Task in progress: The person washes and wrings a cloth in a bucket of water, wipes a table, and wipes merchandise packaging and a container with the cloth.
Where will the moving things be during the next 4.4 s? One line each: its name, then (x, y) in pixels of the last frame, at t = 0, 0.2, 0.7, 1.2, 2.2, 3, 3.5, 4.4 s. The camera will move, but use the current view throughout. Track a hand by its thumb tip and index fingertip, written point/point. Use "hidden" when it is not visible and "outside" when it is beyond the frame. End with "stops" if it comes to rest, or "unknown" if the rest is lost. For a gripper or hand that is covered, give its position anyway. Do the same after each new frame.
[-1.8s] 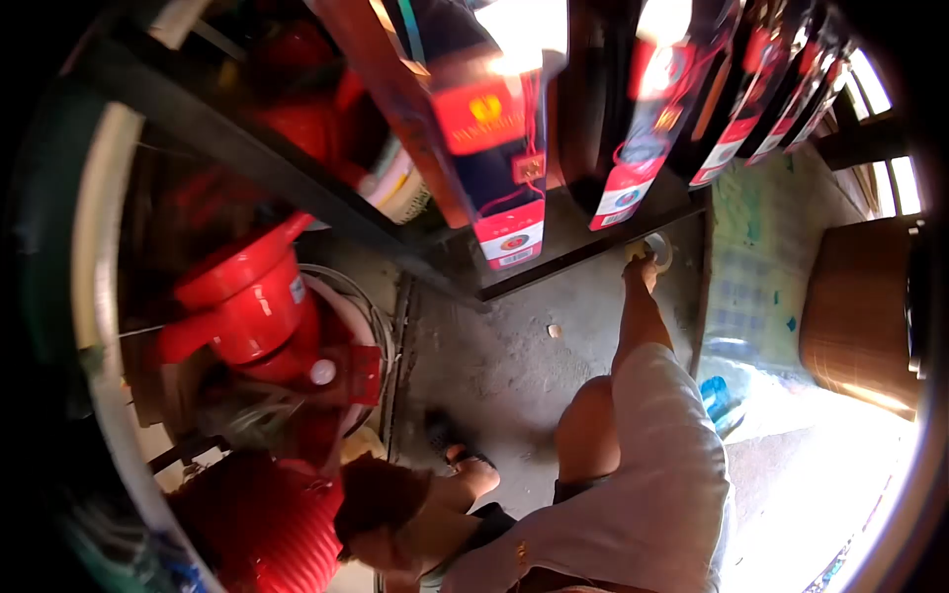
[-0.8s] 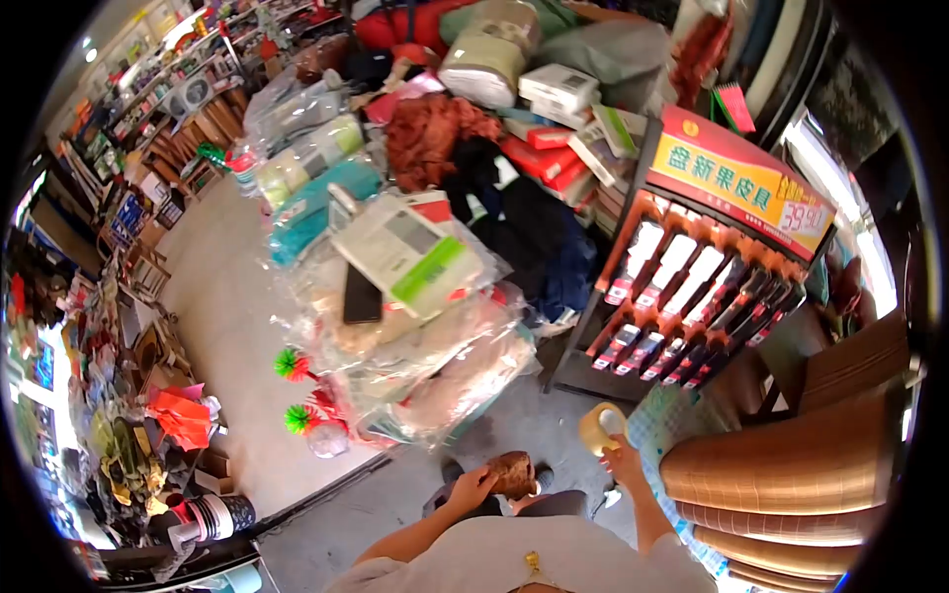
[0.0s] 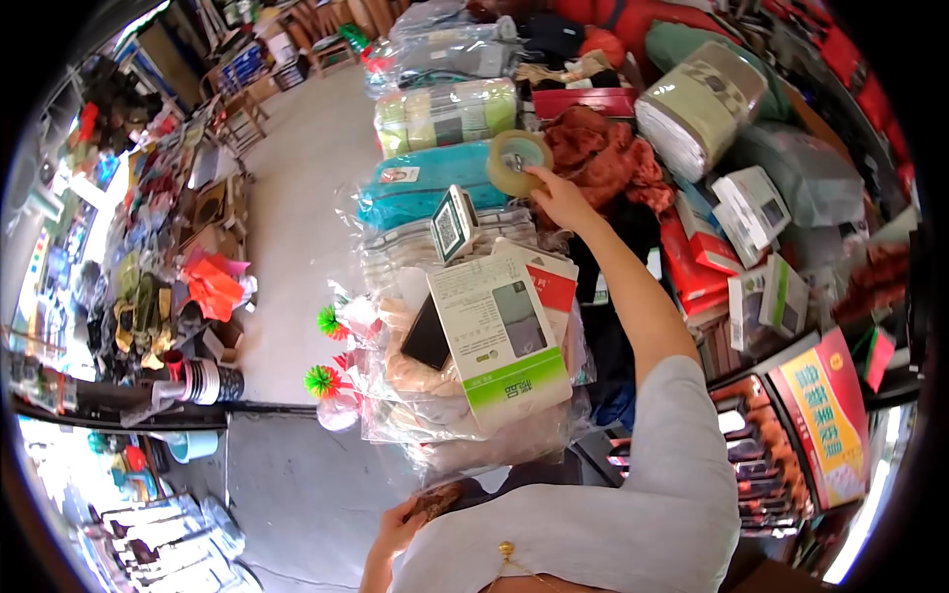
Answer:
brown fluffy cloth: (439, 500) (451, 497) (490, 490) (620, 532) (582, 556) (636, 535) (617, 584) (660, 565)
white and green underwear box: (498, 338) (498, 338) (498, 338) (498, 338) (665, 464) (577, 538) (568, 562) (594, 555)
left hand: (424, 514)/(426, 515) (429, 517)/(434, 516) (471, 532)/(493, 509) (426, 432)/(434, 408) (560, 546)/(592, 503) (573, 546)/(591, 525) (578, 567)/(583, 546) (585, 579)/(592, 543)
right hand: (533, 196)/(531, 173) (547, 204)/(542, 180) (515, 505)/(506, 496) (657, 531)/(653, 507) (557, 559)/(605, 531) (665, 525)/(652, 502) (632, 588)/(628, 547) (688, 576)/(693, 531)

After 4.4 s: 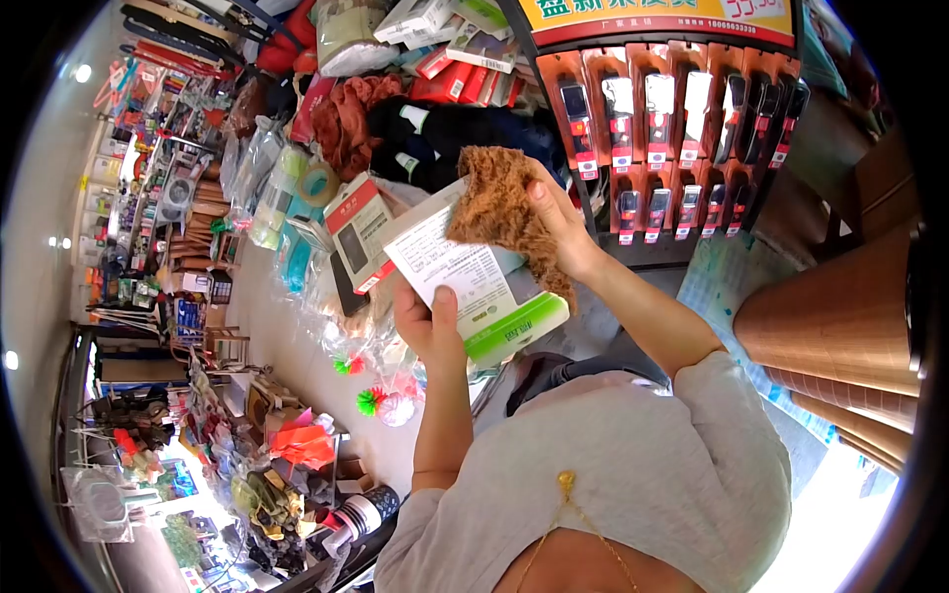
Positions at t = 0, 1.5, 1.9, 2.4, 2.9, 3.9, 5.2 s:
brown fluffy cloth: (504, 211) (513, 192) (539, 182) (467, 165) (554, 132) (541, 206) (473, 237)
white and green underwear box: (472, 274) (411, 167) (371, 181) (384, 163) (390, 197) (410, 189) (439, 179)
left hand: (445, 290)/(423, 262) (369, 195)/(360, 182) (330, 217)/(319, 213) (369, 207)/(343, 202) (367, 241)/(339, 228) (395, 240)/(368, 221) (449, 206)/(468, 192)
right hand: (537, 181)/(500, 161) (525, 197)/(527, 168) (577, 157)/(556, 146) (480, 173)/(472, 141) (565, 102)/(533, 85) (532, 181)/(521, 165) (465, 287)/(450, 226)

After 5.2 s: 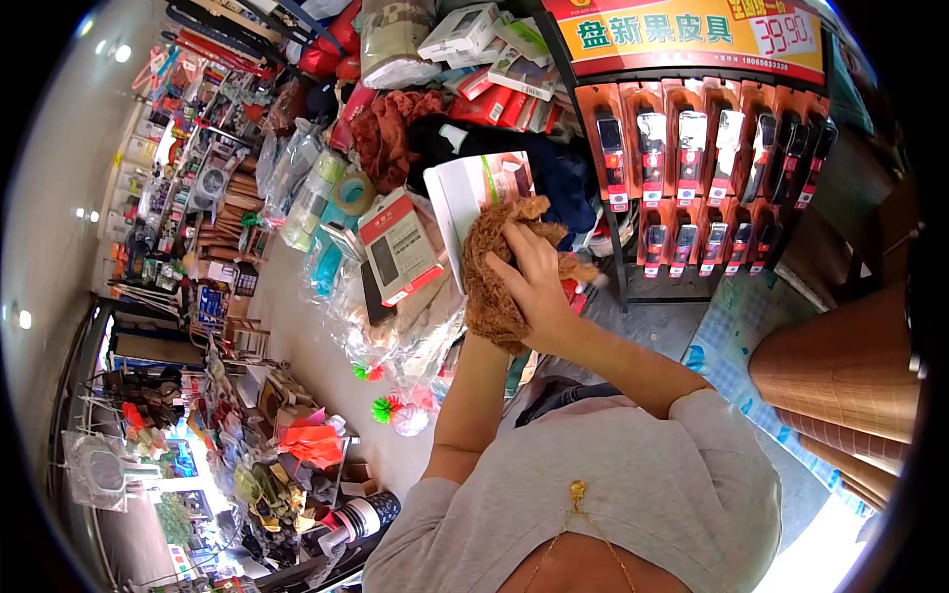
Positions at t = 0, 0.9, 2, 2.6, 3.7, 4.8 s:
brown fluffy cloth: (504, 267) (564, 247) (565, 189) (489, 292) (519, 230) (564, 150)
white and green underwear box: (474, 205) (518, 233) (521, 281) (485, 226) (495, 182) (572, 265)
left hand: (483, 233)/(502, 220) (511, 281)/(486, 246) (449, 273)/(449, 259) (425, 263)/(456, 244) (494, 242)/(519, 224) (534, 256)/(567, 260)
right hand: (492, 312)/(484, 255) (557, 210)/(553, 183) (575, 215)/(561, 210) (498, 344)/(498, 337) (540, 282)/(537, 261) (561, 192)/(550, 166)

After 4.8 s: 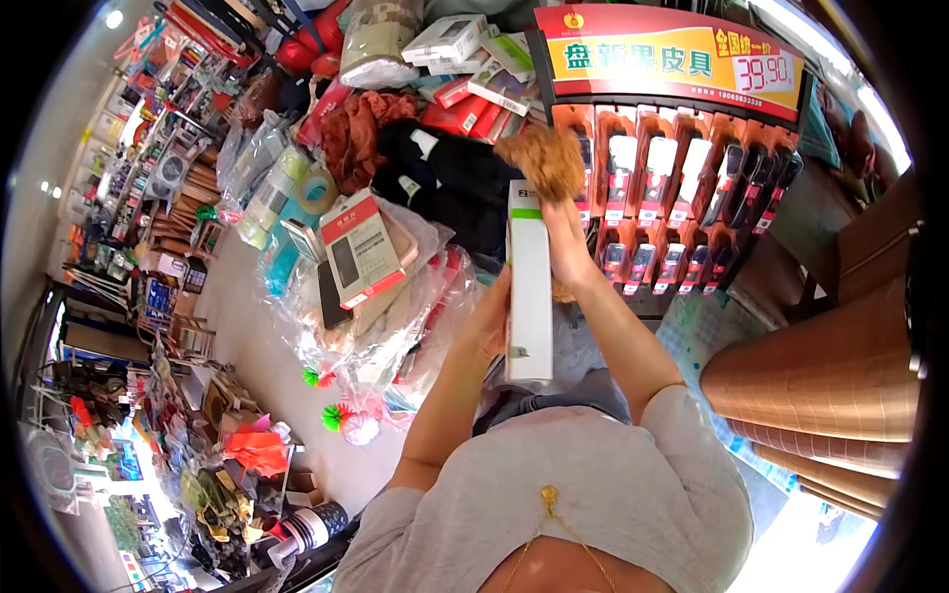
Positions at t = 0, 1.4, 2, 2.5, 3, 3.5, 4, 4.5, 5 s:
brown fluffy cloth: (546, 163) (652, 421) (666, 424) (634, 264) (589, 254) (435, 251) (467, 215) (511, 210) (558, 237)
white and green underwear box: (529, 279) (644, 357) (681, 347) stops
white and red product box: (360, 249) (360, 249) (360, 249) (360, 249) (359, 250) (440, 173) (449, 182) (463, 208) (491, 242)
left hand: (504, 265)/(535, 270) (641, 320)/(634, 323) (626, 328)/(617, 321) (344, 320)/(343, 315) (343, 301)/(347, 288) (421, 259)/(421, 229) (441, 274)/(424, 232) (431, 287)/(412, 249) (468, 261)/(450, 226)
right hand: (540, 203)/(530, 177) (665, 399)/(662, 400) (683, 409)/(677, 407) (639, 254)/(609, 235) (558, 218)/(544, 194) (458, 279)/(431, 233) (461, 254)/(436, 198) (489, 202)/(488, 170) (529, 223)/(551, 189)

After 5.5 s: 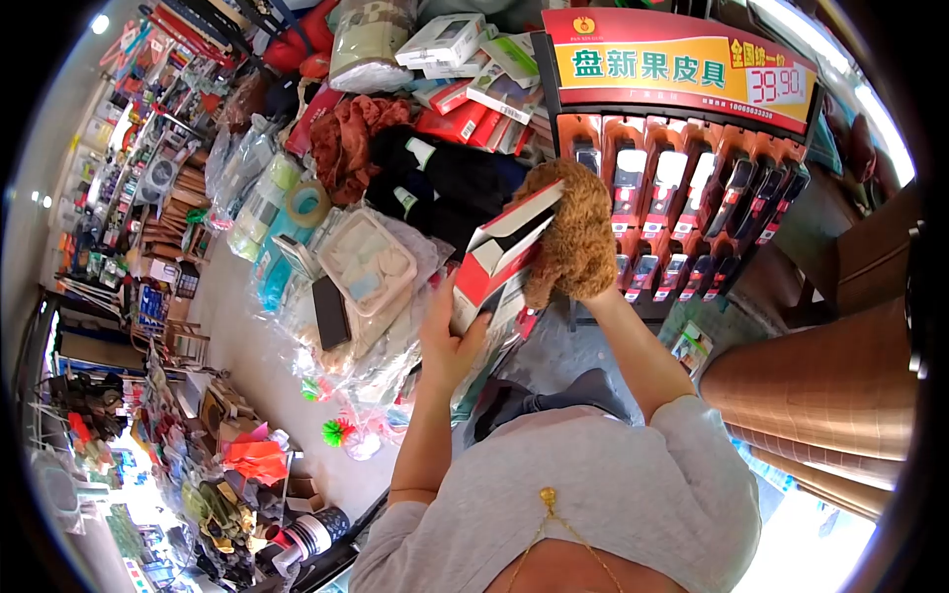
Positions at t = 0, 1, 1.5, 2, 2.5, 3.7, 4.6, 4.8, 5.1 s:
brown fluffy cloth: (571, 234) (545, 273) (501, 271) (535, 266) (546, 308) (541, 356) (534, 359) (537, 357) (549, 356)
white and red product box: (501, 259) (478, 316) (458, 314) (461, 319) (469, 332) (457, 366) (465, 370) (466, 370) (475, 368)
left hand: (481, 318)/(452, 272) (446, 326)/(399, 293) (439, 330)/(384, 321) (420, 329)/(361, 321) (379, 330)/(373, 300) (406, 373)/(390, 361) (401, 378)/(402, 366) (403, 381)/(399, 366) (420, 397)/(420, 389)
right hand: (568, 231)/(563, 198) (545, 263)/(526, 240) (471, 301)/(457, 270) (512, 278)/(506, 247) (511, 307)/(509, 274) (508, 355)/(482, 336) (513, 361)/(497, 360) (514, 358)/(498, 358) (522, 351)/(503, 338)

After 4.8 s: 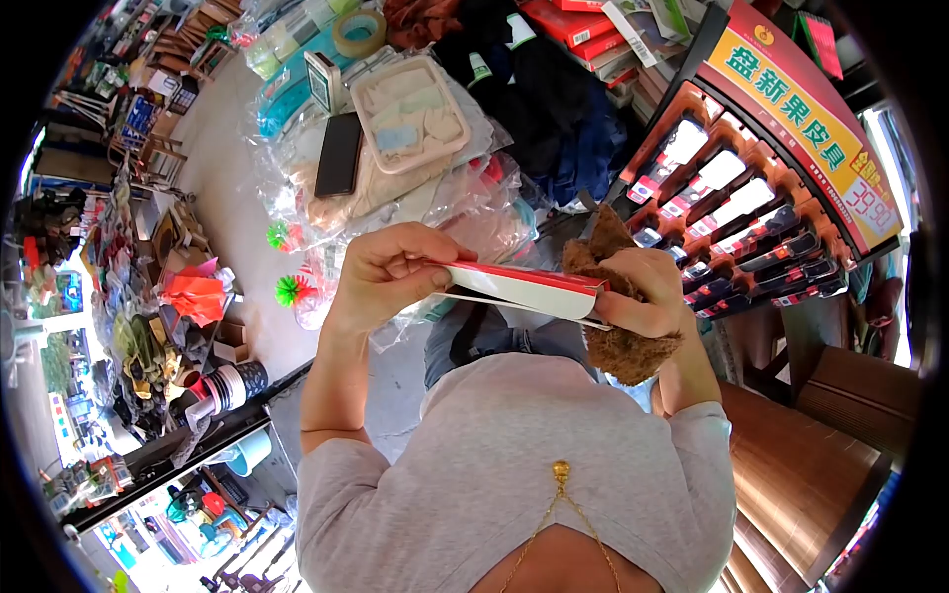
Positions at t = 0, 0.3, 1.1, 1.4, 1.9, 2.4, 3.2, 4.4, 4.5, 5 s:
brown fluffy cloth: (623, 319) (623, 319) (620, 317) (627, 287) (592, 188) (621, 180) (533, 162) (537, 190) (525, 190) (542, 205)
white and red product box: (519, 292) (526, 291) (524, 294) (529, 278) (545, 273) (527, 246) (505, 269) (532, 106) (524, 111) (542, 120)
left hand: (442, 277)/(449, 257) (451, 305)/(460, 296) (462, 326)/(468, 294) (448, 283)/(466, 223) (534, 218)/(501, 153) (501, 219)/(474, 159) (450, 164)/(424, 117) (503, 230)/(439, 181) (489, 211)/(448, 175) (482, 182)/(464, 190)
right hand: (587, 304)/(585, 301) (588, 297)/(586, 276) (576, 285)/(576, 266) (591, 249)/(593, 225) (536, 185)/(550, 121) (575, 169)/(575, 127) (515, 190)/(530, 111) (573, 158)/(599, 143) (560, 171)/(590, 153) (558, 193)/(595, 177)

